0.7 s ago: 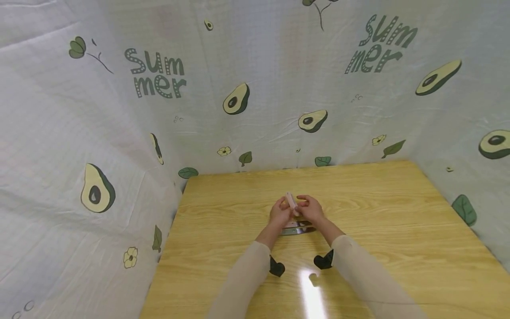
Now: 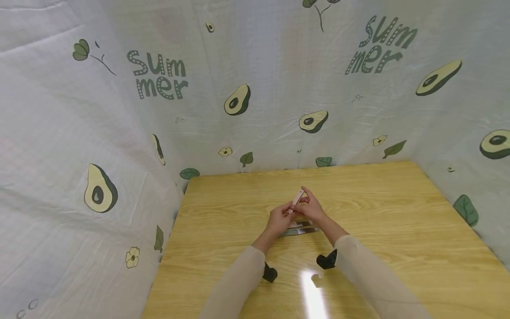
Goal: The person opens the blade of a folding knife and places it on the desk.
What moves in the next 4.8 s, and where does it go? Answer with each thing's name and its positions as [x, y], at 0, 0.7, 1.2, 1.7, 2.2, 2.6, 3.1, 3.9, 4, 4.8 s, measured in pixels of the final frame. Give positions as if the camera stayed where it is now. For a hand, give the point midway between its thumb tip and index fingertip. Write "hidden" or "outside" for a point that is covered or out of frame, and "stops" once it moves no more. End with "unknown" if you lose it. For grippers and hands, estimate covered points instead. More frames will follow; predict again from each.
pink folding knife: [296, 200] [297, 203] [290, 209] [288, 216] [288, 219] [288, 218] [290, 223] [289, 221] [289, 220] [287, 210]
left hand: [296, 209] [293, 210] [290, 210] [288, 215] [286, 219] [286, 218] [287, 223] [277, 220] [276, 218] [270, 215]
right hand: [299, 198] [299, 202] [295, 208] [290, 214] [287, 216] [288, 210] [286, 215] [309, 201] [311, 202] [317, 208]

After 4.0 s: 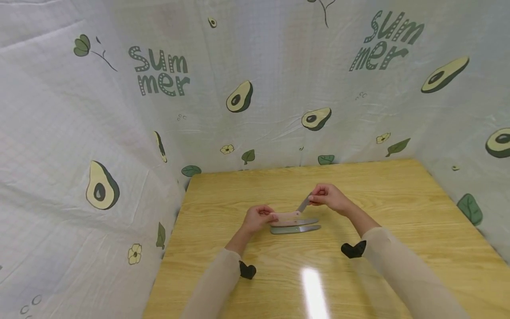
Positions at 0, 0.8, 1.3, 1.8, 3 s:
right hand: [314, 200] [319, 207] stops

